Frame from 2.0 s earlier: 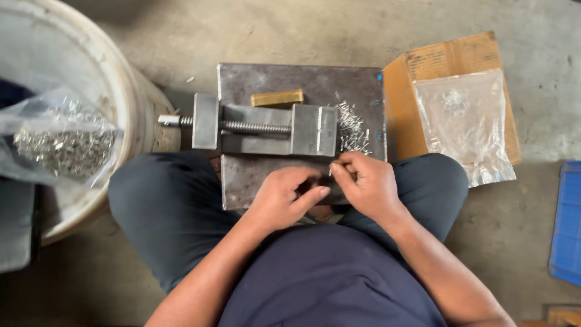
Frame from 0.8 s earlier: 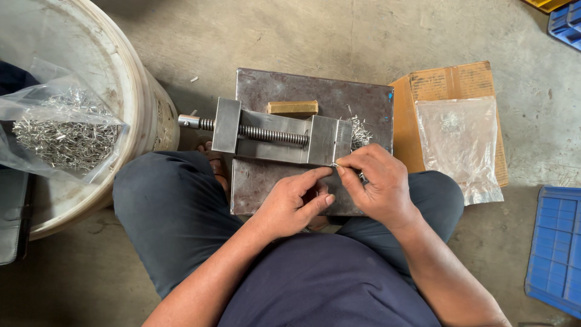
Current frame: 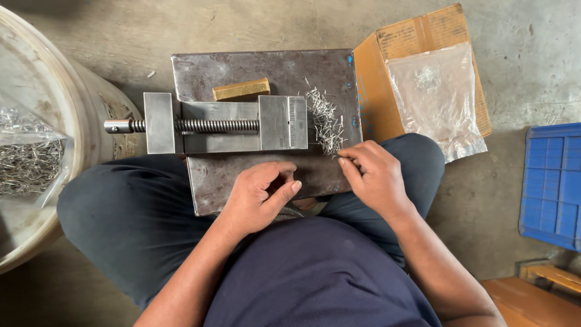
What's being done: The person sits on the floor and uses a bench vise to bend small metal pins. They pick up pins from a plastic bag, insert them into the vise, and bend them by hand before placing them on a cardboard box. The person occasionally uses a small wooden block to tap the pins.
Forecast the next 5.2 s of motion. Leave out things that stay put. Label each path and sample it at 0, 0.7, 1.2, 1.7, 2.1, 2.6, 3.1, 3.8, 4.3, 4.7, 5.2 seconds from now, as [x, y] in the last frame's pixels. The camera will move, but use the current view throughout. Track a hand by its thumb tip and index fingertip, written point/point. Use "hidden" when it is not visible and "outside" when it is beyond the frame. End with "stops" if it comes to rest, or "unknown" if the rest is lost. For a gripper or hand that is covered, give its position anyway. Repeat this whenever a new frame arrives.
small metal pin: [337, 157] [309, 179] [300, 172] [289, 157] [291, 156] hidden hidden hidden hidden hidden hidden
left hand: [298, 185]/[294, 168] [299, 192]/[298, 174] [293, 186]/[294, 174] [296, 192]/[297, 160] [296, 194]/[298, 158] [297, 189]/[293, 157] [295, 186]/[292, 165] [302, 176]/[295, 141] [301, 174]/[295, 140] [300, 173]/[298, 140] [303, 176]/[293, 156]
right hand: [343, 159]/[343, 151] [322, 178]/[319, 181] [306, 170]/[310, 166] [298, 157]/[299, 153] [294, 157]/[298, 146] [306, 161]/[313, 138] [341, 159]/[342, 151] stops

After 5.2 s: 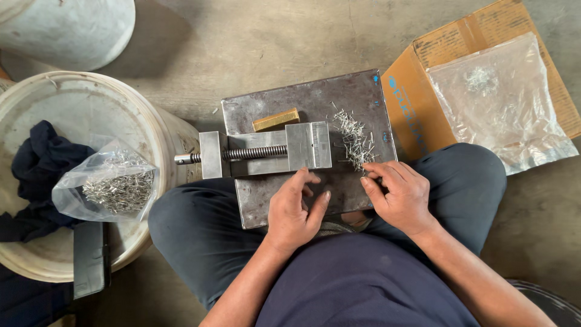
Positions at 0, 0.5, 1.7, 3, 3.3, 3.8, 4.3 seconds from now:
small metal pin: hidden hidden [346, 188] [328, 194] [324, 199] [319, 175] [319, 173]
left hand: [327, 194]/[315, 176] [324, 199]/[316, 188] [321, 204]/[316, 192] [323, 206]/[318, 196] [320, 207]/[313, 206] [322, 209]/[318, 182] [324, 210]/[318, 177]
right hand: [364, 177]/[366, 167] [374, 175]/[373, 168] [349, 190]/[349, 184] [342, 189]/[338, 186] [331, 198]/[333, 193] [323, 175]/[325, 171] [322, 175]/[324, 170]

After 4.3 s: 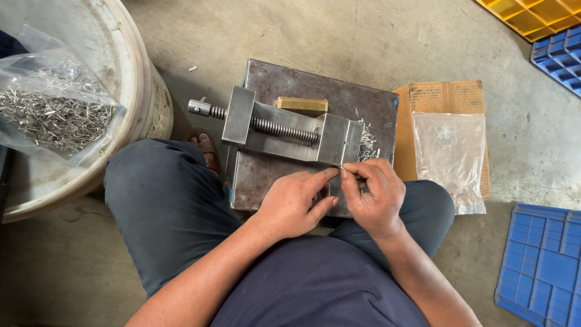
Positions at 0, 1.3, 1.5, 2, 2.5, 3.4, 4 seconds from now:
right hand: [343, 169]/[349, 165] [347, 167]/[359, 156] [346, 167]/[358, 159] [343, 169]/[360, 153] [340, 172]/[364, 148] [341, 177]/[371, 142] [340, 170]/[361, 123]

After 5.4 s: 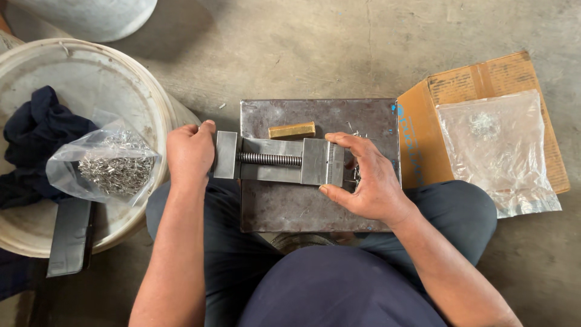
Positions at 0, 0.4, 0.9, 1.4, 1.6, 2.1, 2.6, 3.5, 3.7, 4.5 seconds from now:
golden-brown tapping block: [291, 131] [291, 131] [285, 129] [309, 92] [362, 96] hidden hidden hidden hidden hidden
left hand: [211, 121]/[211, 142] [205, 124]/[201, 145] [201, 124]/[202, 143] [207, 123]/[204, 143] [209, 121]/[205, 142] [202, 119]/[197, 140] [202, 119]/[192, 143] [200, 119]/[194, 141] [198, 118]/[192, 141] [200, 117]/[198, 136]
right hand: [322, 189]/[338, 140] [320, 192]/[333, 144] [280, 133]/[256, 118] [296, 95]/[285, 66] [370, 73]/[360, 64] [327, 97]/[325, 125] [332, 123]/[332, 148] [323, 140]/[325, 164] [335, 157]/[333, 180] [324, 165]/[323, 186]

